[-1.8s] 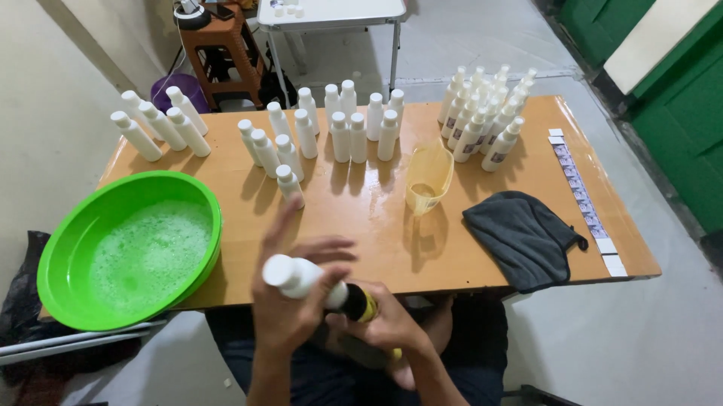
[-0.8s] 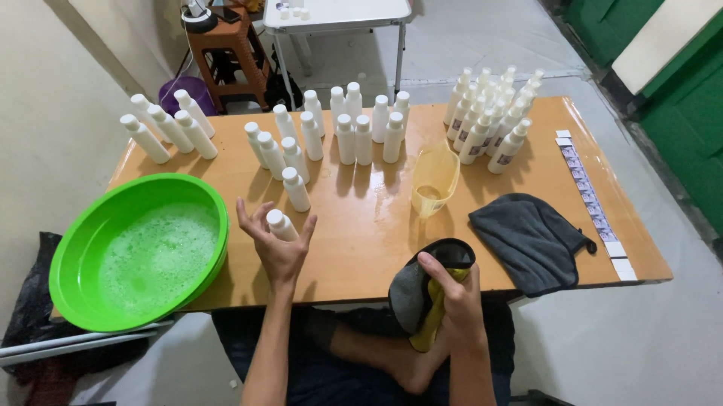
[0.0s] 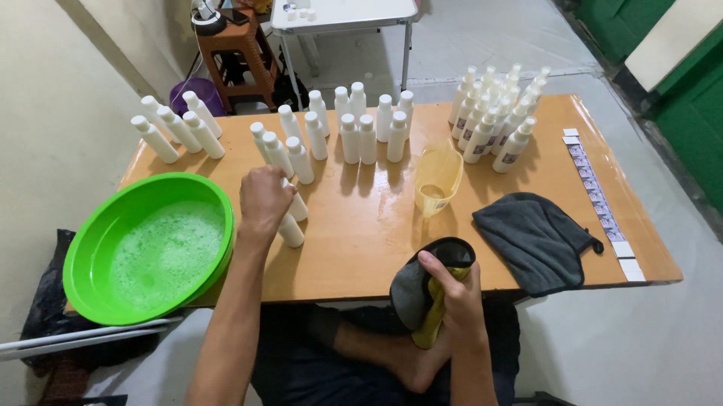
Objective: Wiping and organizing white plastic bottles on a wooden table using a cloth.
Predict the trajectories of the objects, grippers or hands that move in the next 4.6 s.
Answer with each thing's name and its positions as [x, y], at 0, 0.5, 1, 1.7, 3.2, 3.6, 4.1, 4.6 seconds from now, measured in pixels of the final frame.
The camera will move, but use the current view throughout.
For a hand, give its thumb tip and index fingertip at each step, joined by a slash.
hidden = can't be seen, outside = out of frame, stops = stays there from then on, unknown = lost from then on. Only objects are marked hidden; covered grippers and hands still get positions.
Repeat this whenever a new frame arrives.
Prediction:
yellow and grey cloth: [427, 286] [423, 286] [414, 282] [394, 283] [399, 291] [408, 291] [393, 280] [366, 289]
white plastic bottle: [299, 160] [299, 160] [306, 164] [368, 276] [430, 279] [437, 289] [426, 286] [392, 287]
left hand: [289, 191]/[283, 178] [295, 156]/[287, 134] [316, 162]/[309, 146] [368, 264]/[363, 249] [414, 359]/[384, 315] [410, 343]/[386, 306] [381, 332]/[365, 296] [375, 326]/[362, 303]
right hand: [424, 259]/[429, 266] [422, 258]/[429, 264] [423, 247]/[423, 252] [400, 316]/[408, 297] [421, 291]/[423, 272] [419, 290]/[420, 278] [398, 294]/[418, 270] [365, 312]/[382, 274]

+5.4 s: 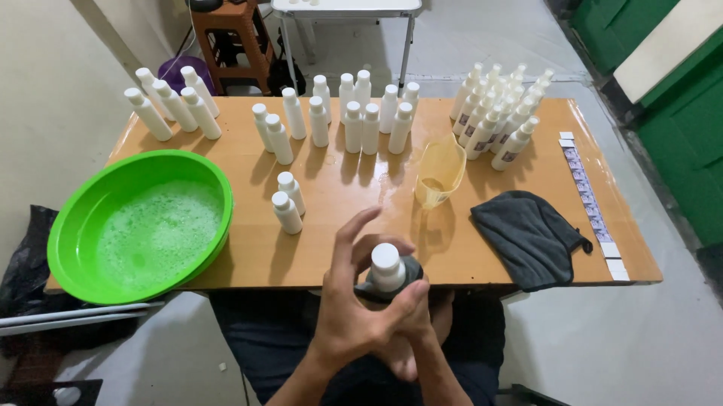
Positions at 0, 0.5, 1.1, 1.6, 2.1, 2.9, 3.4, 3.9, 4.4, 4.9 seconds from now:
yellow and grey cloth: [393, 284] [394, 294] [417, 269] [399, 274] [406, 278] [385, 260] [382, 270] [392, 278] [381, 287] [375, 313]
white plastic bottle: [386, 270] [380, 257] [402, 284] [390, 269] [394, 260] [380, 240] [380, 250] [388, 253] [372, 260] [420, 289]
left hand: [418, 291]/[378, 209] [439, 253]/[431, 189] [451, 310]/[409, 202] [405, 307]/[383, 269] [410, 289]/[381, 253] [403, 260]/[382, 230] [417, 264]/[385, 246] [426, 276]/[411, 263] [408, 273]/[391, 261] [436, 306]/[420, 293]
right hand: [373, 285]/[391, 256] [387, 283]/[407, 252] [397, 285]/[421, 248] [375, 279]/[399, 246] [369, 279]/[383, 250] [374, 296]/[376, 273] [373, 282]/[376, 260] [379, 275]/[385, 256] [386, 288]/[382, 274] [429, 304]/[452, 210]

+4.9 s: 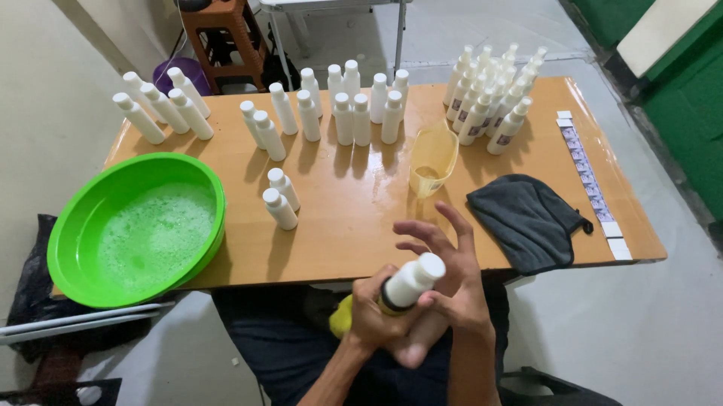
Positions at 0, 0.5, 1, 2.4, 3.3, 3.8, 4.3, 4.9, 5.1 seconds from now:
yellow and grey cloth: [367, 309] [399, 321] [340, 340] [329, 343] [329, 353] [367, 315] [357, 306] [383, 297] [396, 277]
white plastic bottle: [411, 283] [437, 294] [371, 224] [289, 165] stops
white plastic bottle: [308, 116] [308, 116] [308, 116] [308, 116] [324, 131] [405, 274] [377, 292] [363, 272] [387, 263]
left hand: [429, 300]/[412, 288] [426, 326]/[409, 303] [335, 327]/[332, 316] [320, 350]/[323, 334] [320, 368]/[325, 320] [376, 303]/[363, 272] [406, 317]/[346, 244] [389, 289]/[360, 242] [392, 276]/[380, 234]
right hand: [417, 299]/[439, 203] [429, 270]/[413, 245] [369, 218]/[390, 177] [317, 179]/[306, 155] [327, 116]/[335, 108] [413, 261]/[420, 249] [366, 304]/[365, 282] [429, 282]/[410, 264] [421, 268]/[417, 247]

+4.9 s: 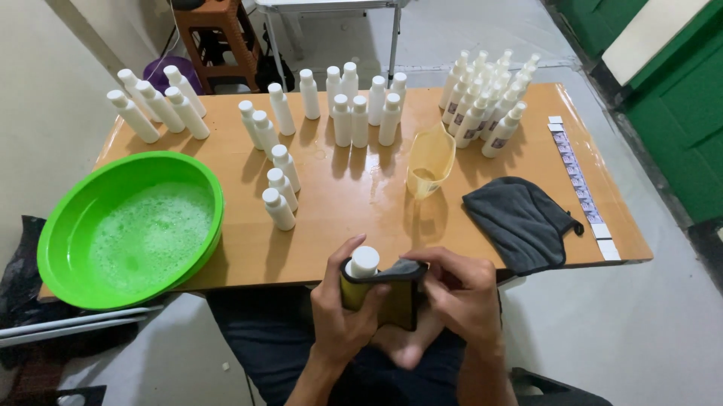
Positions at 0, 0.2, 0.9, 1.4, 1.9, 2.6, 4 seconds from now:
yellow and grey cloth: [382, 293] [395, 274] [408, 285] [395, 286] [375, 282] [348, 259] [383, 258]
white plastic bottle: [363, 268] [387, 260] [404, 276] [396, 276] [368, 262] [338, 258] [377, 253]
left hand: [387, 285]/[360, 240] [391, 272]/[379, 232] [395, 283]/[366, 232] [397, 273]/[393, 237] [369, 257]/[351, 197] [338, 253]/[324, 175] [408, 266]/[375, 222]
right hand: [426, 278]/[408, 260] [419, 265]/[415, 244] [430, 257]/[423, 244] [411, 282]/[410, 263] [370, 286]/[384, 279] [326, 295]/[362, 272] [356, 289]/[374, 258]

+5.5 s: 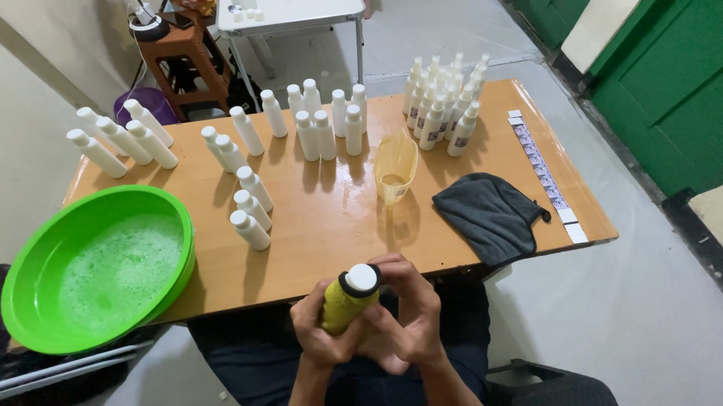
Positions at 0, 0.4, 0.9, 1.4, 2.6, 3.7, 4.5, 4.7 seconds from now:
yellow and grey cloth: [342, 303] [350, 309] [349, 309] [343, 312] [361, 309] [365, 303] [357, 302] [357, 302]
white plastic bottle: [355, 288] [366, 297] [370, 294] [368, 293] [389, 269] [392, 263] [382, 271] [382, 271]
left hand: [368, 313]/[353, 285] [376, 321]/[362, 298] [377, 321]/[359, 300] [374, 322]/[357, 301] [350, 288]/[358, 281] [347, 282]/[370, 285] [350, 284]/[352, 275] [349, 286]/[351, 274]
right hand: [366, 312]/[369, 277] [366, 324]/[373, 276] [385, 299]/[372, 280] [370, 309]/[370, 279] [387, 266]/[365, 254] [376, 260]/[378, 238] [354, 277]/[358, 260] [352, 277]/[357, 259]

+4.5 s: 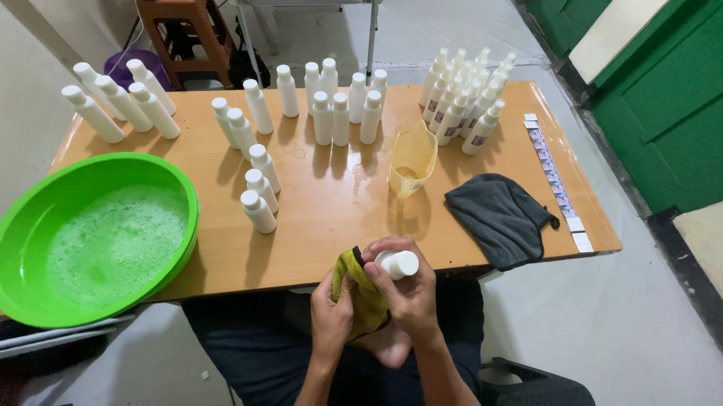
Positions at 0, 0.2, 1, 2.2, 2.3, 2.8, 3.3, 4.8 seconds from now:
yellow and grey cloth: [360, 295] [360, 295] [358, 294] [364, 325] [363, 325] [364, 328] [337, 330] [304, 324]
white plastic bottle: [392, 266] [392, 266] [391, 258] [387, 277] [386, 279] [384, 288] [350, 281] [250, 164]
left hand: [355, 277]/[357, 267] [354, 278]/[356, 266] [361, 288]/[356, 269] [381, 333]/[385, 286] [384, 334]/[386, 287] [388, 338]/[386, 287] [365, 321]/[354, 292] [315, 324]/[314, 309]
right hand: [366, 271]/[373, 253] [364, 271]/[372, 253] [367, 257]/[372, 251] [361, 279]/[355, 254] [361, 278]/[354, 255] [359, 273]/[352, 257] [324, 312]/[328, 276] [331, 313]/[320, 303]

